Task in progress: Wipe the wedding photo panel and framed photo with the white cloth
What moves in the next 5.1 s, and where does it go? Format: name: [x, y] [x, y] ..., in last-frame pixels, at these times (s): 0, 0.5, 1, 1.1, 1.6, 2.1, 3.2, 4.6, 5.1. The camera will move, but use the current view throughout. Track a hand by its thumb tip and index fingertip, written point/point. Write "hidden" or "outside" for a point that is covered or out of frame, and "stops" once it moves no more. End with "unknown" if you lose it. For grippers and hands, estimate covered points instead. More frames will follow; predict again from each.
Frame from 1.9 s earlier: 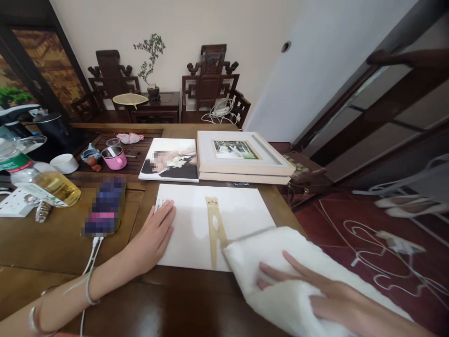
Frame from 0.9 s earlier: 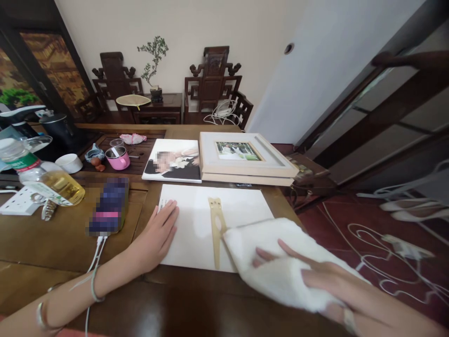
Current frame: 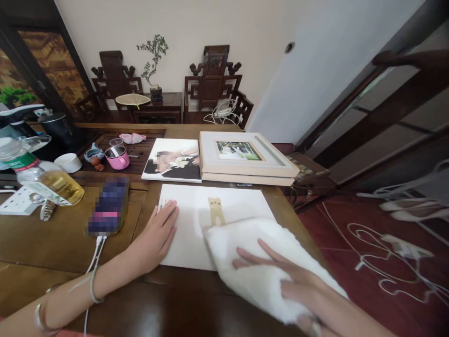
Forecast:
white fluffy cloth: [267, 264] [237, 236] [224, 206] [220, 206] [219, 235] [208, 258] [279, 218] hidden [287, 261]
left hand: [175, 229]/[183, 210] [175, 229]/[184, 209] [175, 228]/[184, 209] [173, 228]/[183, 209] [174, 228]/[182, 210] [168, 216]/[171, 194] [178, 232]/[186, 213] stops
right hand: [289, 310]/[260, 297] [241, 272]/[228, 275] [228, 239]/[211, 234] [216, 239]/[202, 232] [227, 272]/[208, 267] [211, 309]/[193, 303] [292, 249]/[275, 235] unknown

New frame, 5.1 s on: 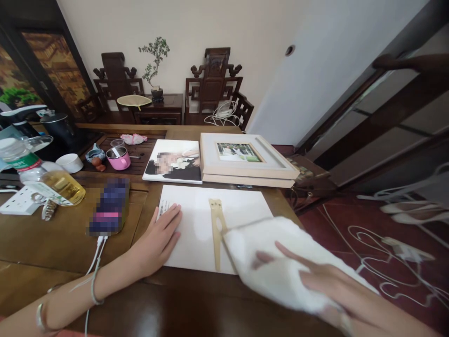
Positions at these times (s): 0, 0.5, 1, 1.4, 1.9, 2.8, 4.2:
white fluffy cloth: [286, 262] [259, 211] [266, 261] [246, 210] [255, 276] [243, 277] [203, 220]
right hand: [303, 300]/[281, 278] [252, 207]/[246, 209] [285, 298]/[259, 278] [242, 219]/[236, 223] [273, 326]/[253, 327] [247, 319]/[239, 333] [193, 259]/[181, 250]

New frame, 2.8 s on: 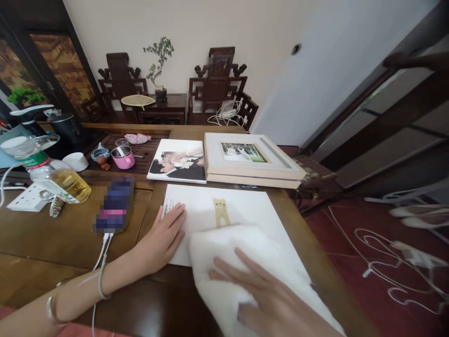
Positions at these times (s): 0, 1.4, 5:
white fluffy cloth: [249, 277] [208, 219] [306, 206]
left hand: [182, 232]/[191, 214] [174, 216]/[180, 195] [181, 230]/[191, 211]
right hand: [253, 318]/[244, 332] [198, 257]/[185, 249] [288, 232]/[280, 248]

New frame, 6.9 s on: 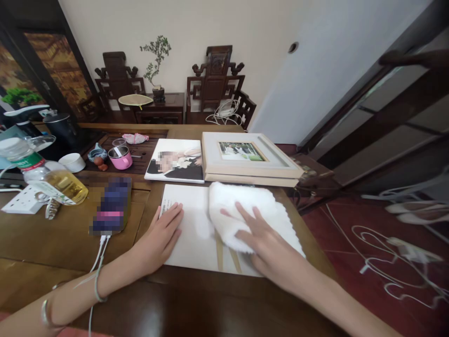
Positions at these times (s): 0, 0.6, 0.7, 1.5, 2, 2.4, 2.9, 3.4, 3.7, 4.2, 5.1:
white fluffy cloth: [250, 215] [234, 205] [232, 203] [222, 202] [232, 257] [220, 209] [226, 232] [206, 256] [223, 226] [203, 198] [296, 274]
left hand: [179, 231]/[189, 213] [180, 231]/[189, 213] [180, 231]/[189, 213] [180, 231]/[189, 212] [179, 231]/[189, 212] [179, 231]/[189, 211] [180, 231]/[189, 213] [172, 219]/[179, 196] [178, 228]/[187, 211] stops
right hand: [262, 251]/[234, 247] [249, 235]/[219, 228] [242, 232]/[216, 225] [224, 232]/[202, 223] [261, 292]/[225, 292] [218, 238]/[201, 233] [244, 263]/[214, 257] [206, 290]/[191, 298] [254, 263]/[218, 254] [211, 222]/[186, 214] [300, 304]/[272, 307]

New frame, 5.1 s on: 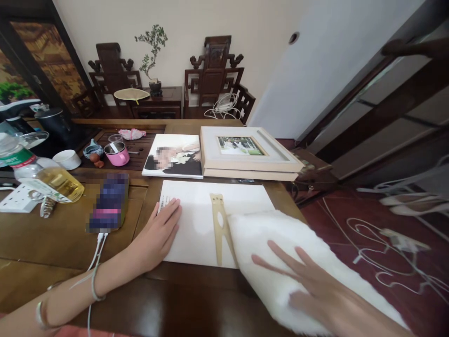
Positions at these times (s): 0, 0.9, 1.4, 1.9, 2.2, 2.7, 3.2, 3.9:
white fluffy cloth: [295, 267] [270, 219] [259, 198] [278, 250] [243, 199] [240, 260] [231, 232] [219, 209]

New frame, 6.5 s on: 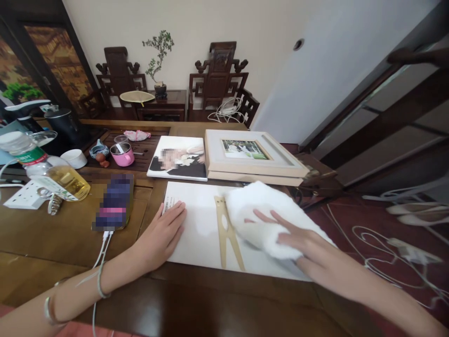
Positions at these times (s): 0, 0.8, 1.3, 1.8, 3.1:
white fluffy cloth: [272, 219] [272, 214] [273, 211] hidden [246, 267]

